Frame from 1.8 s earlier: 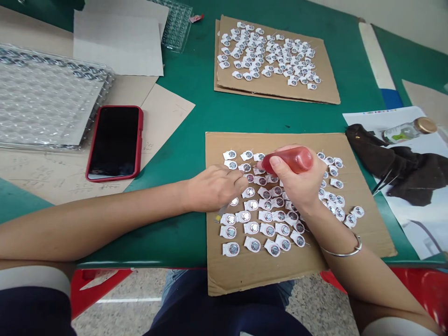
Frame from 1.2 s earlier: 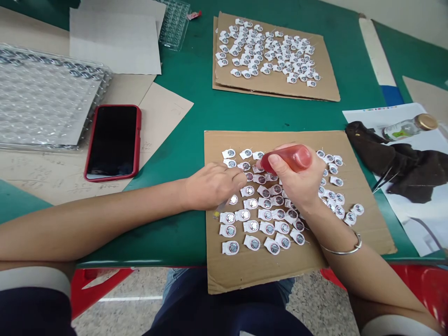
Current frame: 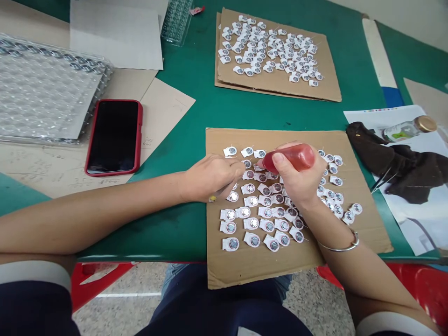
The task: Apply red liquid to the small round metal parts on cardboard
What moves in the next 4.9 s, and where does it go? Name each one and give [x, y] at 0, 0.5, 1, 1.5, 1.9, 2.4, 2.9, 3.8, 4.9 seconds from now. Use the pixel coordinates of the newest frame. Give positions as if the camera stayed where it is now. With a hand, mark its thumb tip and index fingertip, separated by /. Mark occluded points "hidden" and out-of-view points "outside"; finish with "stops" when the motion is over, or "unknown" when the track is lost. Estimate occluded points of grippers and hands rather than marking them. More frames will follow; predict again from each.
red squeeze bottle: [290, 158] [290, 158] [288, 159] [286, 160] [287, 160] [285, 161] [284, 161] [375, 133] [303, 151]
metal tweezers with yellow end: [224, 189] [223, 177] [219, 163] [219, 159] [219, 158] [218, 158] [219, 158] [242, 185] [253, 208]
left hand: [233, 176]/[233, 181] [238, 173]/[238, 175] [238, 168]/[239, 169] [237, 166]/[237, 166] [237, 166]/[238, 166] [235, 166]/[237, 167] [236, 166]/[237, 167] [258, 178]/[258, 177] [262, 187]/[257, 189]
right hand: [272, 158]/[279, 150] [272, 157]/[279, 151] [270, 158]/[277, 152] [269, 159]/[275, 152] [269, 161]/[275, 153] [269, 160]/[275, 153] [267, 161]/[273, 153] [388, 116]/[362, 126] [284, 150]/[293, 145]

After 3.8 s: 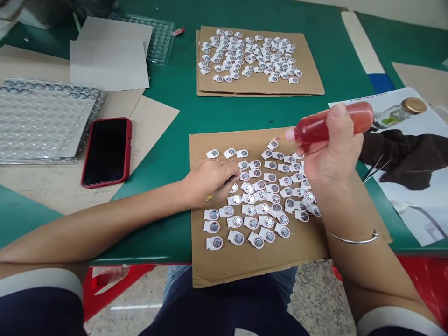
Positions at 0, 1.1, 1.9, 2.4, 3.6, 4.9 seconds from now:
red squeeze bottle: [332, 124] [272, 148] [270, 149] [271, 147] [289, 146] [279, 149]
metal tweezers with yellow end: [222, 187] [235, 208] [233, 208] [234, 208] [224, 192] [222, 191]
left hand: [237, 178]/[238, 178] [241, 187]/[240, 189] [241, 187]/[239, 190] [241, 187]/[239, 189] [235, 178]/[233, 182] [237, 179]/[235, 180]
right hand: [335, 107]/[322, 119] [254, 149]/[265, 144] [252, 147]/[264, 145] [254, 144]/[267, 142] [270, 145]/[275, 137] [261, 145]/[274, 143]

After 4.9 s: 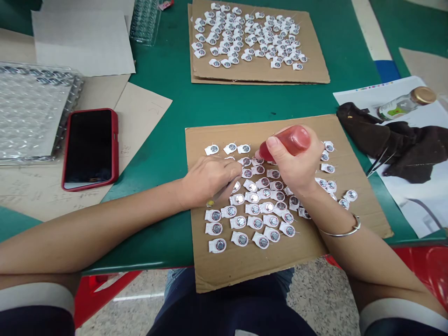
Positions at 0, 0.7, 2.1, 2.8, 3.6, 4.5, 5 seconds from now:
red squeeze bottle: [286, 144] [285, 144] [284, 148] [282, 149] [281, 149] [347, 119] [350, 118]
metal tweezers with yellow end: [223, 190] [223, 189] [219, 178] [213, 162] [213, 161] [185, 134] [135, 120]
left hand: [239, 177]/[236, 178] [243, 178]/[237, 178] [236, 173]/[239, 173] [238, 167]/[236, 166] [237, 167]/[236, 167] [226, 133]/[218, 130] [168, 115]/[167, 118]
right hand: [266, 140]/[279, 137] [266, 140]/[280, 138] [264, 144]/[278, 140] [261, 148]/[274, 141] [260, 149]/[273, 141] [381, 100]/[338, 113] [390, 97]/[345, 105]

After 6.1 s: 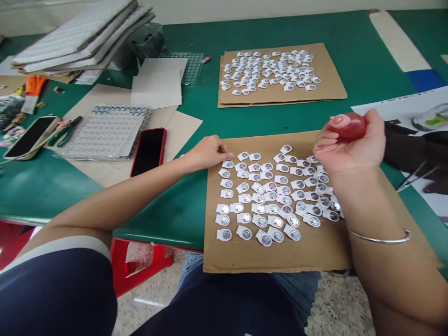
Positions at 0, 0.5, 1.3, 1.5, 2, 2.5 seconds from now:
red squeeze bottle: [348, 127] [355, 122] [346, 124] [347, 124] [350, 124] [389, 110]
small round metal part on white tab: [229, 156] [229, 153] [222, 147] stops
left hand: [233, 156]/[225, 158] [233, 156]/[229, 154] [227, 149]/[225, 148] stops
right hand: [376, 106]/[344, 119] [392, 99]/[353, 111] [379, 100]/[344, 117] [378, 102]/[345, 117] [382, 99]/[348, 115] [441, 83]/[383, 101]

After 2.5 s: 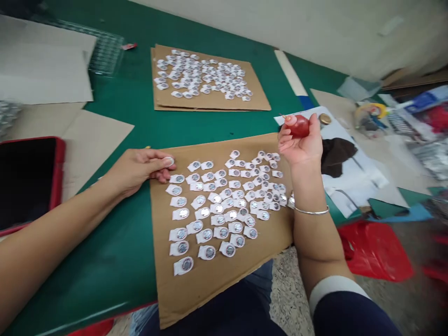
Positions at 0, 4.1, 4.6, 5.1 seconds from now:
metal tweezers with yellow end: [105, 176] [113, 137] [127, 165] [137, 185]
small round metal part on white tab: [169, 161] [164, 176] stops
left hand: [176, 163]/[174, 161] [133, 149]/[137, 149] [141, 171]/[144, 177] [162, 180]/[167, 175]

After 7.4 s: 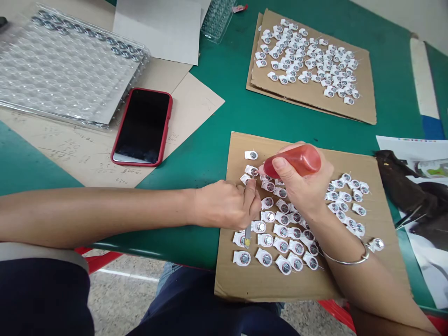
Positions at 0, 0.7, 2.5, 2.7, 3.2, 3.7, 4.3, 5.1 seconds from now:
red squeeze bottle: [293, 162] [292, 161] [298, 162] [301, 164] [305, 165] [302, 164] stops
metal tweezers with yellow end: [249, 224] [249, 224] hidden [233, 195] [231, 189] [231, 189] [231, 183] [231, 179]
right hand: [272, 164]/[277, 158] [275, 163]/[278, 157] [275, 161]/[286, 160] [278, 161]/[287, 162] [282, 162]/[291, 161] [280, 161]/[288, 160] stops

